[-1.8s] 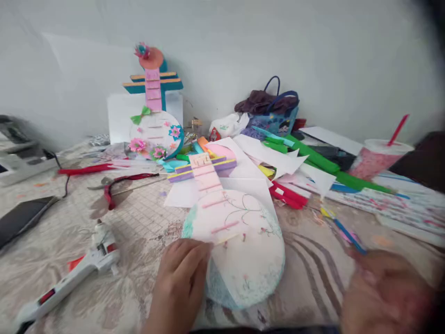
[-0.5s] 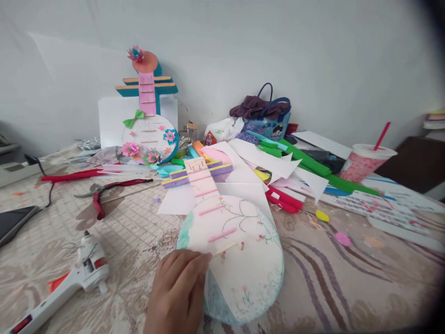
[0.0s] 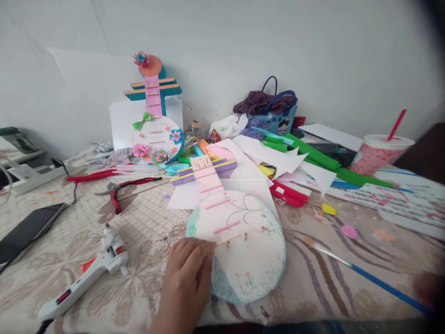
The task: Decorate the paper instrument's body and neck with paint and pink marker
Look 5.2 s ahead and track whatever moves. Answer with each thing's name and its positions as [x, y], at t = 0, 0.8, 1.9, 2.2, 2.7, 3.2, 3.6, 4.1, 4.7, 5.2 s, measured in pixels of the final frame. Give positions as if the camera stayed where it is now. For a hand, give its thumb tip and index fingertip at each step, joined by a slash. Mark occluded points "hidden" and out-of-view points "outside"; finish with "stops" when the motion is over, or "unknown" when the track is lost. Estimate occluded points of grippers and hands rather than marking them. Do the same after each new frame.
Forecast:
blue paintbrush: hidden [291, 269] [296, 265] [292, 257] [292, 257] [296, 253] [297, 253] [299, 253] [267, 205] [242, 208]
left hand: [208, 256]/[216, 249] [206, 257]/[216, 251] [207, 258]/[211, 264] [204, 259]/[213, 261] [207, 259]/[214, 261] [208, 259]/[214, 262] [208, 260]/[214, 263] [210, 258]/[214, 263] [205, 260]/[215, 258] [205, 260]/[215, 257]

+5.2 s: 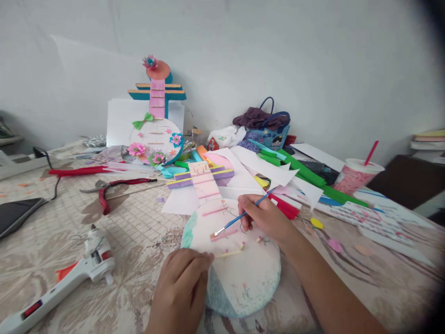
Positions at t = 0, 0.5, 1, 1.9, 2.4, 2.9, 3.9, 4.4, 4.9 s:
blue paintbrush: [242, 215] [245, 213] [253, 211] [258, 209] [262, 207] [256, 210] [247, 214] [247, 214] [243, 214]
right hand: [239, 196]/[240, 213] [239, 197]/[241, 214] [247, 193]/[250, 212] [253, 190]/[257, 209] [254, 190]/[259, 208] [251, 192]/[253, 211] [243, 196]/[245, 214] [241, 196]/[243, 214] [239, 194]/[240, 212]

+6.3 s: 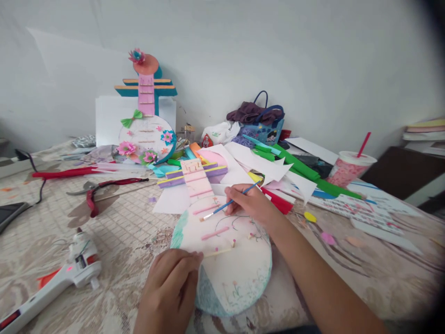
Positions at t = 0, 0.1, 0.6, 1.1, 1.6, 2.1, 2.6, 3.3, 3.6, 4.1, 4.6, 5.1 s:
blue paintbrush: [231, 202] [233, 206] [233, 200] [235, 201] [238, 202] [242, 197] [237, 209] [244, 204] [249, 209] [254, 211] [250, 211] [251, 203]
right hand: [225, 188]/[228, 202] [223, 191]/[228, 206] [228, 185]/[231, 200] [230, 187]/[232, 202] [232, 188]/[236, 203] [235, 183]/[239, 198] [231, 204]/[235, 213] [238, 200]/[241, 209] [241, 204]/[248, 214] [244, 206]/[251, 216] [242, 207]/[246, 216] [260, 191]/[255, 202]

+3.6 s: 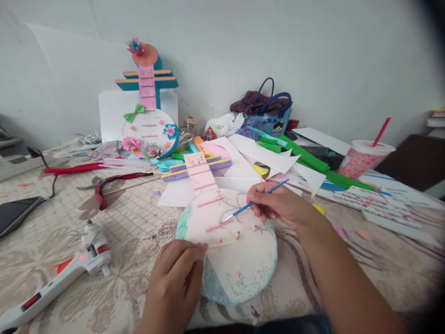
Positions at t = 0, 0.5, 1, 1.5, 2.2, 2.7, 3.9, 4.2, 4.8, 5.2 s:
blue paintbrush: [253, 201] [258, 203] [254, 203] [255, 195] [259, 191] [265, 195] [260, 196] [261, 199] [247, 209] [244, 210]
short thin wooden stick: [221, 244] [221, 244] [221, 244] [221, 244] [195, 225] [141, 209] [203, 222] [195, 220] [186, 221] [187, 221]
left hand: [198, 257]/[206, 256] [198, 259]/[206, 257] [197, 258]/[205, 255] [198, 255]/[207, 253] [176, 251]/[190, 243] [152, 233]/[151, 220] [185, 233]/[188, 226] [178, 234]/[179, 225] [172, 237]/[167, 232] [173, 238]/[168, 233]
right hand: [245, 196]/[252, 206] [248, 198]/[255, 208] [246, 199]/[250, 208] [264, 182]/[260, 194] [276, 173]/[263, 187] [280, 171]/[269, 190] [277, 173]/[266, 190] [277, 175]/[266, 193] [243, 199]/[247, 210] [239, 200]/[242, 211]

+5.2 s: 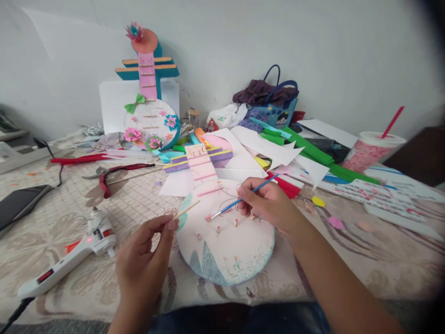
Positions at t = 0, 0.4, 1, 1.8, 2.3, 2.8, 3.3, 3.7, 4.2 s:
blue paintbrush: [242, 199] [250, 194] [257, 194] [264, 186] [271, 181] [274, 179] [275, 179] [274, 179] [268, 180]
left hand: [173, 224]/[168, 219] [175, 222]/[170, 219] [174, 224]/[169, 220] [172, 215]/[184, 213] [211, 205]/[186, 213] [194, 204]/[201, 206] [211, 220]/[213, 215] [198, 199]/[196, 204] [106, 195]/[133, 192]
right hand: [237, 189]/[241, 201] [245, 183]/[247, 196] [252, 184]/[254, 198] [275, 169]/[269, 182] [289, 160]/[281, 175] [290, 159]/[281, 174] [290, 160]/[282, 174] [287, 160]/[279, 176] [278, 162]/[274, 176]

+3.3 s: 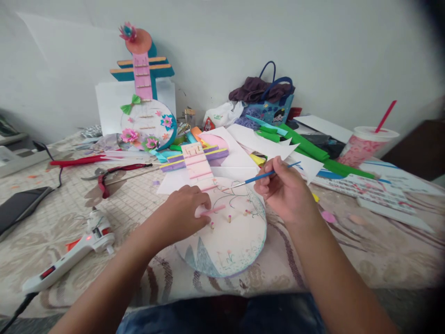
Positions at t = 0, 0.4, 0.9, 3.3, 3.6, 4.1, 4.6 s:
blue paintbrush: [264, 175] [263, 176] [258, 177] [222, 162] [224, 169] [223, 178] [226, 179]
left hand: [206, 217]/[208, 212] [191, 197]/[190, 202] [102, 195]/[130, 192] [154, 195]/[157, 195] [170, 179]/[176, 174] [177, 205]/[181, 205] [179, 206]/[181, 209]
right hand: [276, 156]/[271, 171] [274, 157]/[268, 172] [266, 159]/[263, 173] [226, 152]/[225, 162] [225, 161]/[224, 171] [218, 173]/[218, 183] [223, 171]/[226, 184]

